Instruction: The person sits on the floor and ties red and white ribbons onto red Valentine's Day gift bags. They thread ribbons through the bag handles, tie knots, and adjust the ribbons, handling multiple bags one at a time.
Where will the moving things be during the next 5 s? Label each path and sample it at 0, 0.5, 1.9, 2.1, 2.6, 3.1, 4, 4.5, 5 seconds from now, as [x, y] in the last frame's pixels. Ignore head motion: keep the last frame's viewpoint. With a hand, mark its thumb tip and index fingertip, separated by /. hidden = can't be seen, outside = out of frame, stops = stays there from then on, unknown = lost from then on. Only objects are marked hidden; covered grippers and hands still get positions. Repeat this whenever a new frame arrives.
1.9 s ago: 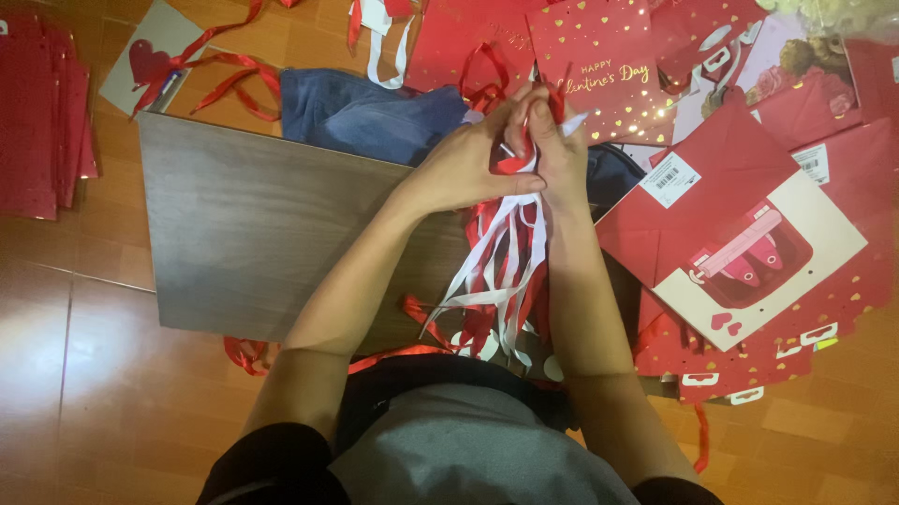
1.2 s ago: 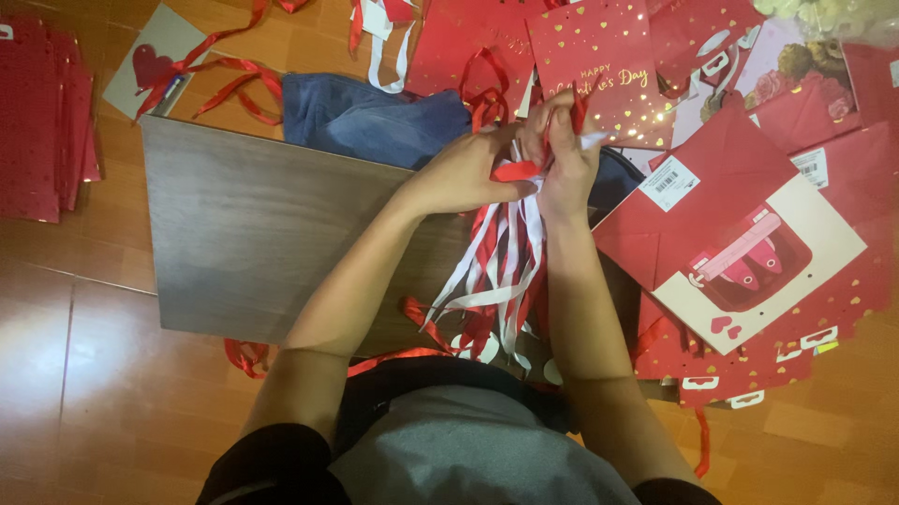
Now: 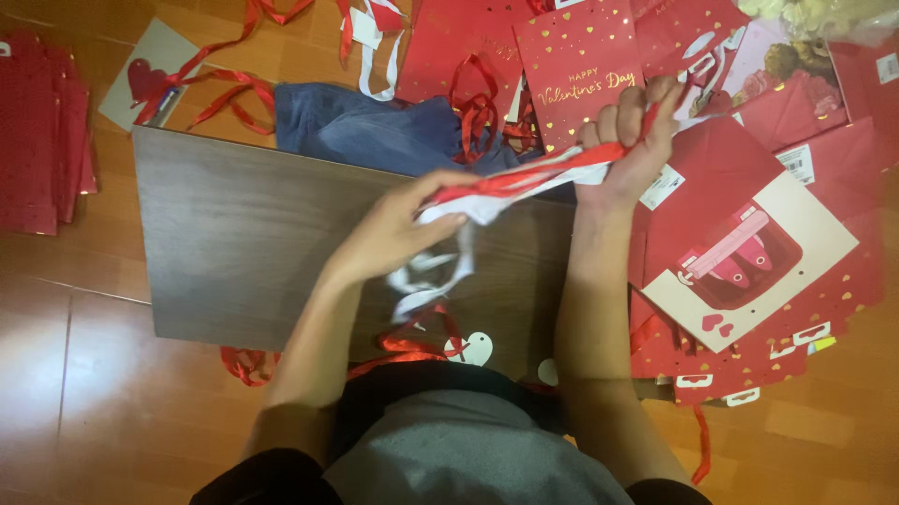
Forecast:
bundle of red and white ribbons: [499, 194] [493, 181] [492, 226] [496, 222] stops
left hand: [466, 220]/[480, 178] [319, 231]/[340, 218] [440, 56]/[481, 26] [450, 66]/[474, 25] [502, 122]/[531, 83] [480, 163]/[527, 146] [393, 194]/[436, 172] [476, 141]/[489, 114] [488, 185]/[498, 150]
right hand: [685, 89]/[653, 103] [660, 89]/[637, 99] [542, 101]/[531, 100] [536, 118]/[530, 108] [524, 110]/[508, 105] [559, 95]/[542, 98] [568, 100]/[556, 107] [582, 93]/[567, 105] [573, 90]/[559, 101]

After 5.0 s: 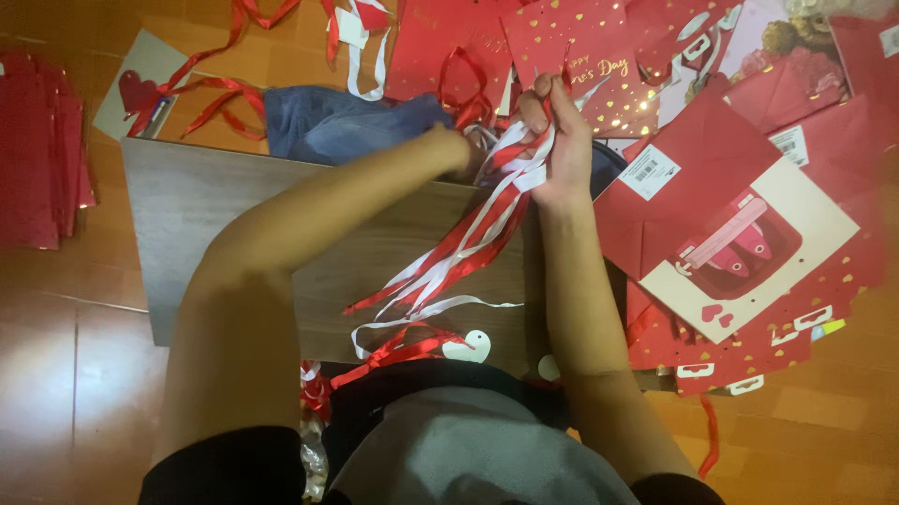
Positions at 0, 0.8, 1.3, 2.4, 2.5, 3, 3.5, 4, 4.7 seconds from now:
left hand: [483, 182]/[492, 147] [457, 69]/[454, 64] [483, 75]/[484, 88] [510, 128]/[499, 122] [507, 132]/[496, 129] [507, 106]/[501, 120] [496, 103]/[501, 82] [500, 99]/[504, 79] [496, 106]/[500, 86]
right hand: [560, 82]/[545, 94] [567, 89]/[553, 101] [580, 80]/[548, 96] [560, 83]/[540, 81] [560, 81]/[542, 81] [568, 78]/[555, 82] [521, 85]/[511, 80] [511, 92]/[499, 84] [506, 97]/[497, 84]

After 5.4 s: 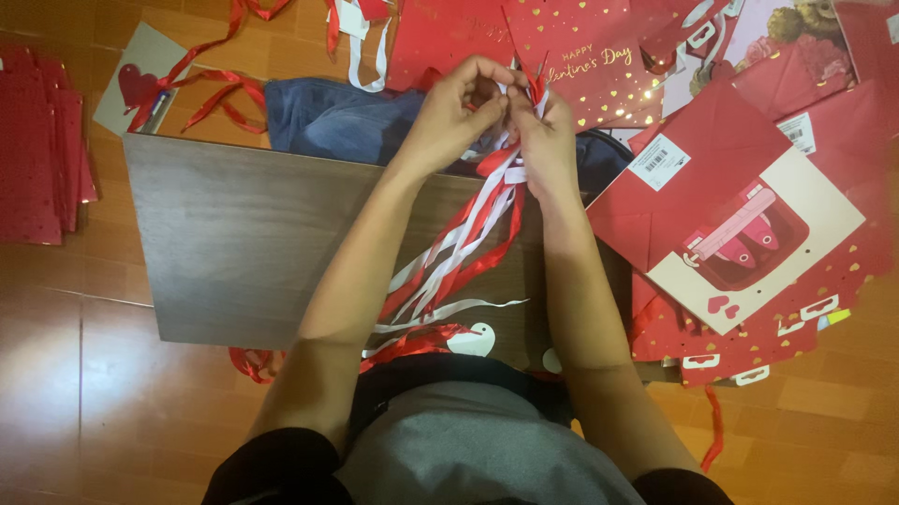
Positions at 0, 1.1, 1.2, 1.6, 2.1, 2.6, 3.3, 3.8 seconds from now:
left hand: [503, 101]/[508, 83] [480, 74]/[484, 60] [463, 54]/[466, 39] [487, 68]/[495, 45] [504, 86]/[505, 44] [505, 84]/[505, 42] [501, 89]/[506, 42] [499, 95]/[509, 53]
right hand: [513, 92]/[504, 79] [524, 85]/[517, 67] [551, 75]/[547, 59] [535, 78]/[527, 65] [516, 81]/[512, 64] [518, 83]/[528, 54] [516, 87]/[514, 67] [515, 85]/[506, 79]

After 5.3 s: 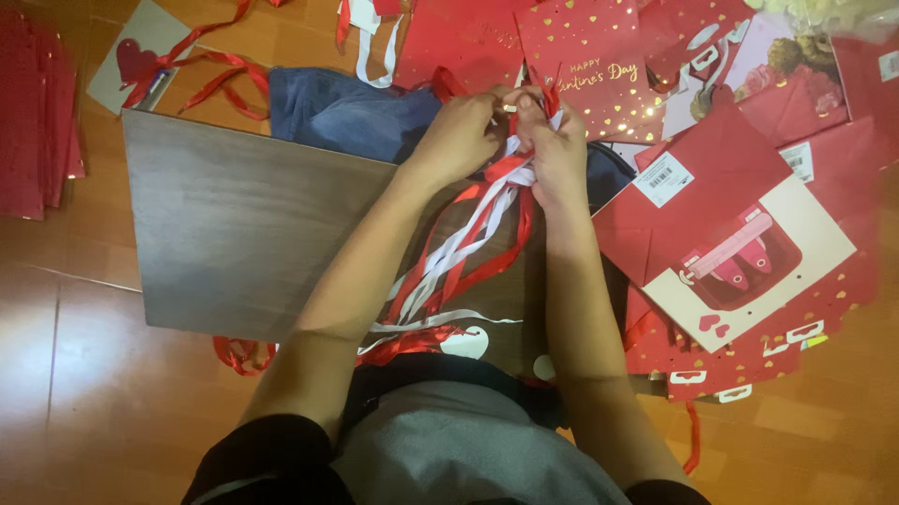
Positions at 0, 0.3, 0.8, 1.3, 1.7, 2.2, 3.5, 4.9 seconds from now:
bundle of red and white ribbons: [487, 215] [488, 215] [484, 212] [572, 188] [584, 253] [650, 295] [432, 259] [396, 258]
left hand: [496, 130]/[515, 93] [498, 125]/[516, 97] [527, 117]/[543, 89] [550, 220]/[549, 203] [428, 242]/[460, 222] [369, 210]/[389, 199] [429, 197]/[441, 166] [407, 252]/[411, 171]
right hand: [524, 100]/[512, 102] [523, 100]/[511, 102] [535, 100]/[521, 101] [712, 148]/[707, 131] [777, 267]/[875, 262] [764, 304]/[798, 292] [497, 192]/[488, 199] [482, 254]/[493, 208]

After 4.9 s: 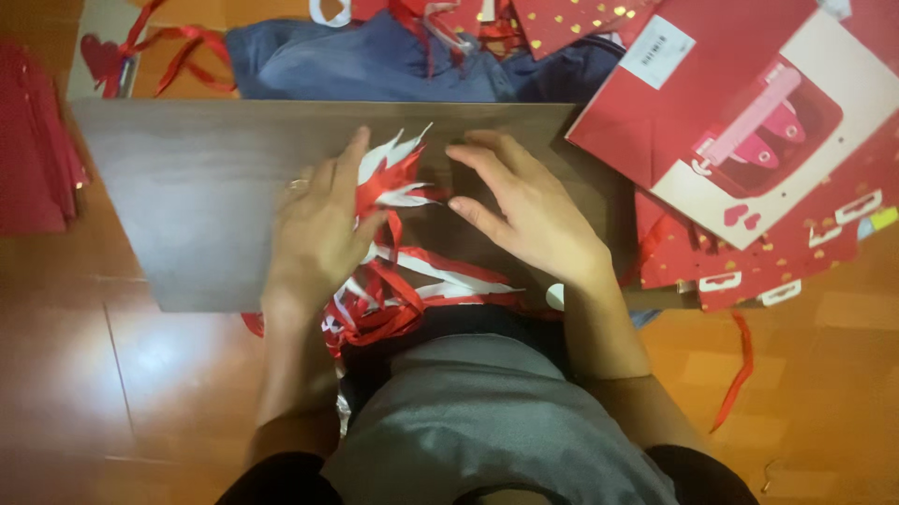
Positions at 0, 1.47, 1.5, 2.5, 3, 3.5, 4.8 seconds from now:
bundle of red and white ribbons: [379, 224] [297, 223] stops
red and cream gift bag with pink picture: [737, 112] [795, 73] [797, 78] [701, 161] [686, 184] [664, 194] [634, 116]
stack of red gift bags with gold hearts: [794, 196] [794, 196] [794, 196] [805, 149] [798, 168] [764, 176] [641, 75]
left hand: [381, 218]/[357, 129] [640, 245]/[700, 152] [650, 250]/[738, 142] [605, 244]/[706, 246] [627, 269]/[694, 264] [618, 277]/[698, 271] [546, 136]/[594, 70]
right hand: [453, 204]/[454, 148] [713, 120]/[776, 76] [712, 120]/[777, 77] [791, 79]/[867, 68] [785, 108]/[828, 89] [726, 110]/[761, 87] [516, 209]/[612, 126]

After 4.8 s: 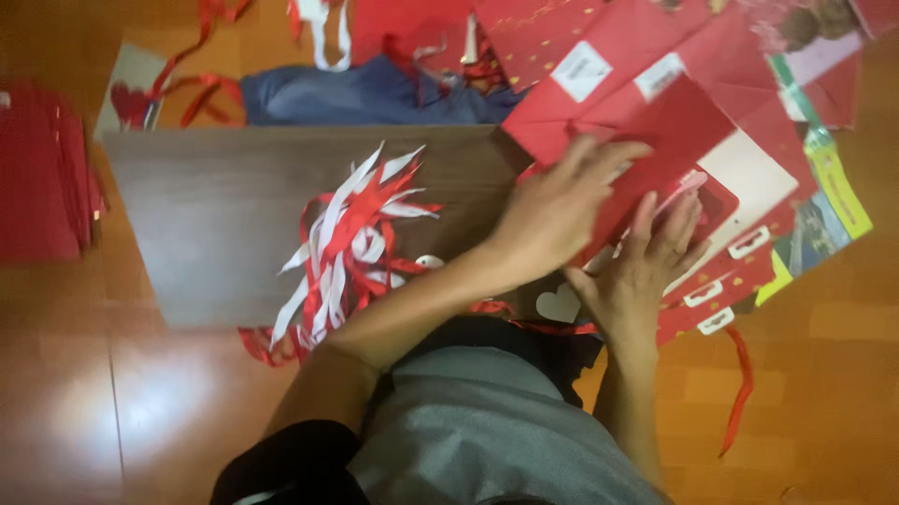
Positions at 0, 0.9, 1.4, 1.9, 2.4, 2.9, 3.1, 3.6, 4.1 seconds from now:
bundle of red and white ribbons: [351, 245] [377, 251] [343, 208] [371, 219] [370, 222] [370, 216] [373, 216] [385, 213] [385, 213]
red and cream gift bag with pink picture: [671, 189] [538, 181] [478, 199] [446, 192] stops
single white ribbon: hidden hidden hidden hidden hidden [539, 183] [608, 176] [577, 255] [580, 257]
left hand: [591, 198]/[636, 149] [435, 197]/[415, 146] [333, 147]/[345, 107] [423, 167]/[430, 123] [479, 172]/[480, 143] [490, 187]/[494, 167] [482, 186]/[483, 166] [576, 210]/[561, 142] [538, 187]/[555, 136]
right hand: [556, 258]/[648, 193] [488, 244]/[512, 196] [438, 294]/[454, 220] [480, 241]/[479, 207] [491, 186]/[490, 167] [590, 189]/[591, 186] [751, 210]/[758, 215] [655, 197]/[647, 196] [624, 197]/[626, 195]

